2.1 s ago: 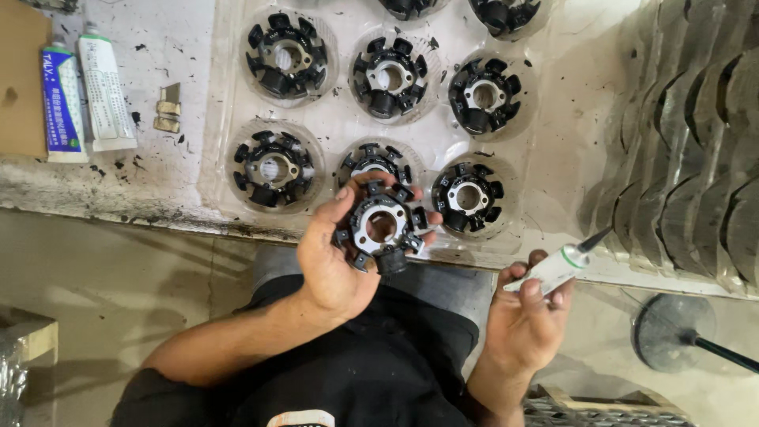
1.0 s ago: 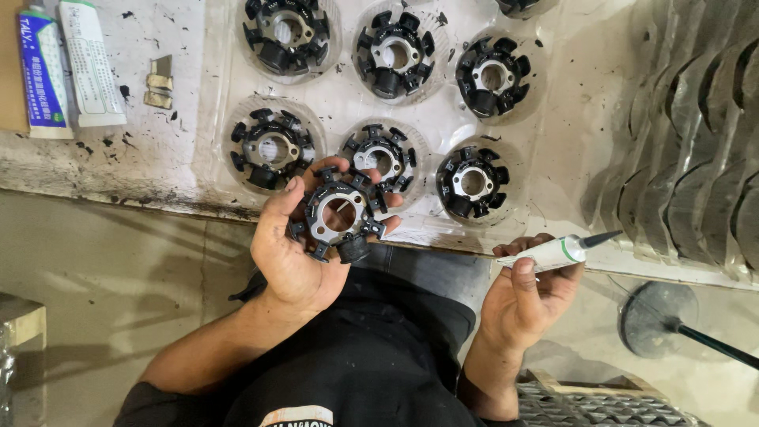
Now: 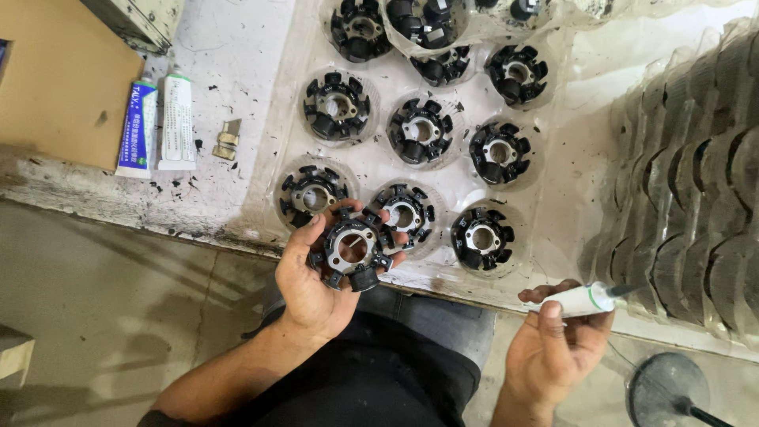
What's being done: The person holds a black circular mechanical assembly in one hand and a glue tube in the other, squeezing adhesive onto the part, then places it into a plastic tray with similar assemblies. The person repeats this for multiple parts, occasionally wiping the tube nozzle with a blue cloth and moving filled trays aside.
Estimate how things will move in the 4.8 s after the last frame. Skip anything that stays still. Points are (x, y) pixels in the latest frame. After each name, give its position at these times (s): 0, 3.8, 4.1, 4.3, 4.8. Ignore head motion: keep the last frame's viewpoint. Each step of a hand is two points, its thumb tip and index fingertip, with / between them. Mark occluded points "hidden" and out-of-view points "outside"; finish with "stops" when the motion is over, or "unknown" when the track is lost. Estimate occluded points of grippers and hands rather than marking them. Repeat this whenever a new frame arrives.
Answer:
glue tube with black nozzle: (579, 301) (595, 134) (580, 142) (595, 147) (623, 125)
right hand: (549, 306)/(584, 292) (560, 118)/(594, 123) (559, 128)/(594, 123) (571, 129)/(607, 130) (605, 132)/(614, 115)

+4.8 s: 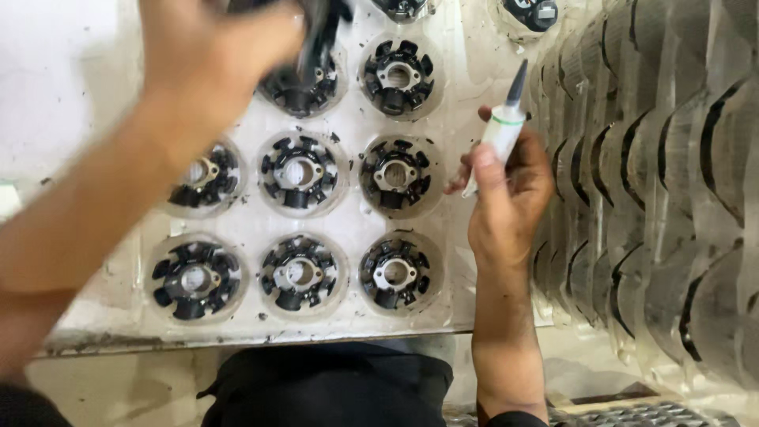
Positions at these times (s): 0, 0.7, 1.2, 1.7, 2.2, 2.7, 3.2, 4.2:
glue tube with black nozzle: (499, 136) (407, 353) (412, 398) (396, 392) (399, 391) (402, 392) stops
black circular stator: (302, 30) (242, 330) (243, 371) (255, 370) (262, 358) (265, 354) (273, 340) (302, 325)
left hand: (296, 48)/(299, 52) (192, 325)/(240, 281) (205, 394)/(273, 337) (234, 392)/(281, 342) (234, 365)/(290, 328) (239, 356)/(290, 325) (231, 328)/(273, 291) (258, 297)/(302, 281)
right hand: (479, 150)/(491, 123) (411, 368)/(442, 361) (415, 404)/outside (394, 404)/outside (399, 407)/outside (400, 404)/outside (405, 399)/outside (405, 392)/outside

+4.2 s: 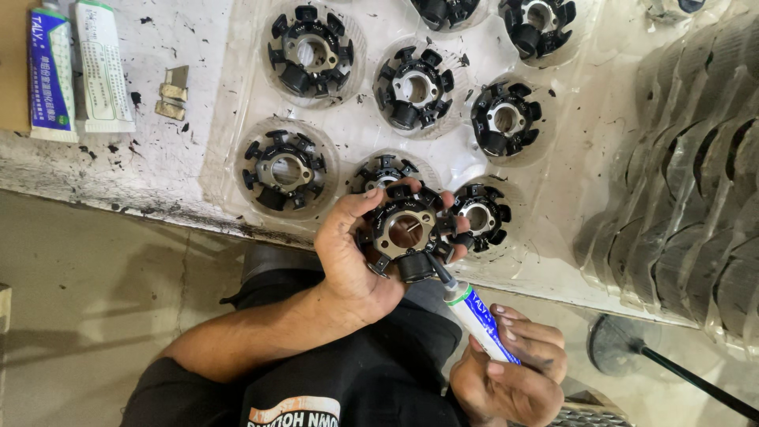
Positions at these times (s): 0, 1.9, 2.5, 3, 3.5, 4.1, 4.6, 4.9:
glue tube with black nozzle: (478, 323) (478, 268) (490, 265) (508, 254) (499, 316) (458, 329) stops
black circular stator: hidden hidden hidden (367, 12) (381, 242) (388, 280) (393, 272) (390, 264)
right hand: (476, 323)/(505, 361) (480, 276)/(496, 287) (493, 268)/(509, 290) (513, 270)/(532, 287) (504, 332)/(531, 338) (466, 335)/(494, 362) (458, 334)/(479, 366) (452, 331)/(476, 364)

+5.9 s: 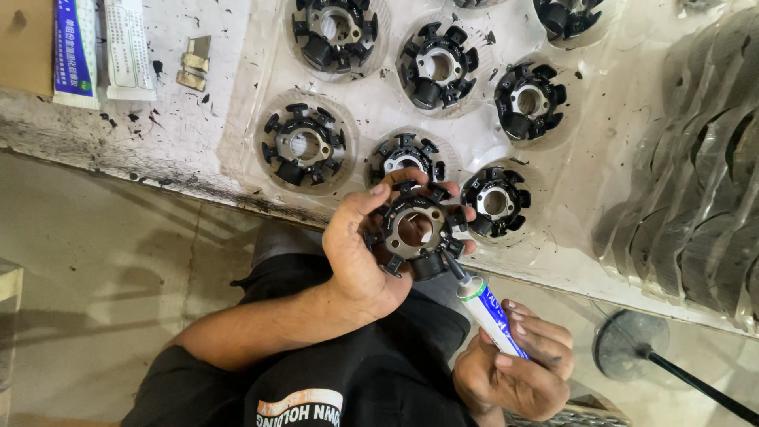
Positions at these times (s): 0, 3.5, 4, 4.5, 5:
glue tube with black nozzle: (490, 316) (562, 242) (559, 311) (586, 305) (480, 323)
black circular stator: hidden hidden (517, 283) (523, 309) (439, 257)
right hand: (489, 319)/(511, 353) (557, 253)/(572, 273) (572, 336)/(586, 354) (600, 325)/(608, 311) (498, 351)/(513, 338)

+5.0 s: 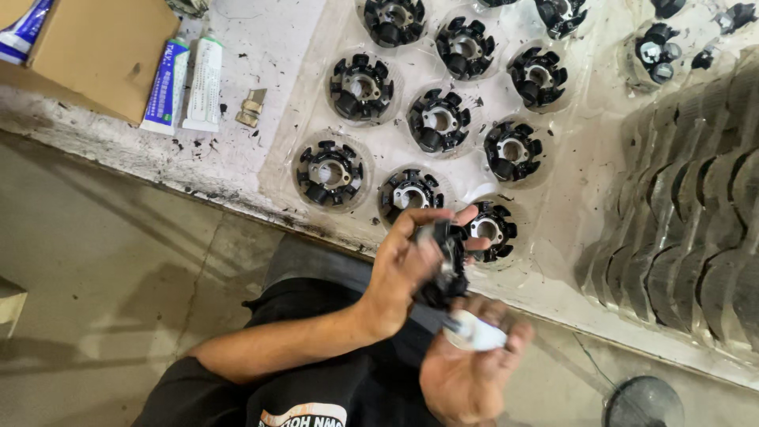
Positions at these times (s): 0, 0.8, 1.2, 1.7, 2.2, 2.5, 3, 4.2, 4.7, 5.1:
glue tube with black nozzle: (477, 333) (469, 347) (460, 345) (461, 345) (464, 344) (489, 345) (480, 337) (548, 320) (580, 172) (734, 39)
black circular stator: (441, 261) (420, 263) (423, 275) (425, 271) (423, 261) (424, 259) (420, 259) (417, 131) (420, 54) outside
left hand: (430, 248)/(452, 217) (386, 252)/(422, 232) (394, 260)/(426, 247) (394, 251)/(427, 242) (379, 231)/(414, 224) (375, 221)/(411, 203) (381, 219)/(416, 207) (412, 68)/(439, 73) unknown
right hand: (492, 357)/(506, 349) (480, 348)/(491, 378) (456, 343)/(485, 381) (462, 343)/(479, 380) (467, 342)/(487, 377) (488, 345)/(512, 373) (477, 331)/(498, 370) (550, 326)/(571, 354) (586, 193)/(625, 200) (750, 65)/outside

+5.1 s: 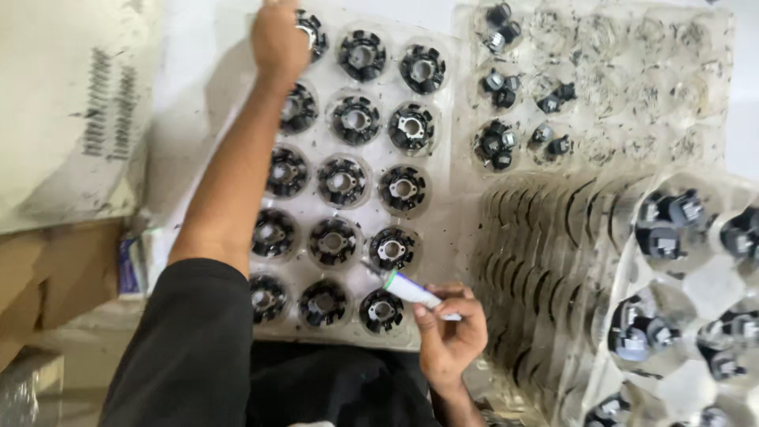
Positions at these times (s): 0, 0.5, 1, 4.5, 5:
glue tube with black nozzle: (414, 293) (351, 267) (198, 326) hidden hidden
black circular stator: (313, 125) (295, 59) (295, 59) hidden hidden
clear plastic tray of stators: (342, 181) (342, 181) (342, 181) hidden outside
right hand: (420, 306)/(442, 307) (364, 273)/(373, 267) (317, 335)/(322, 311) unknown

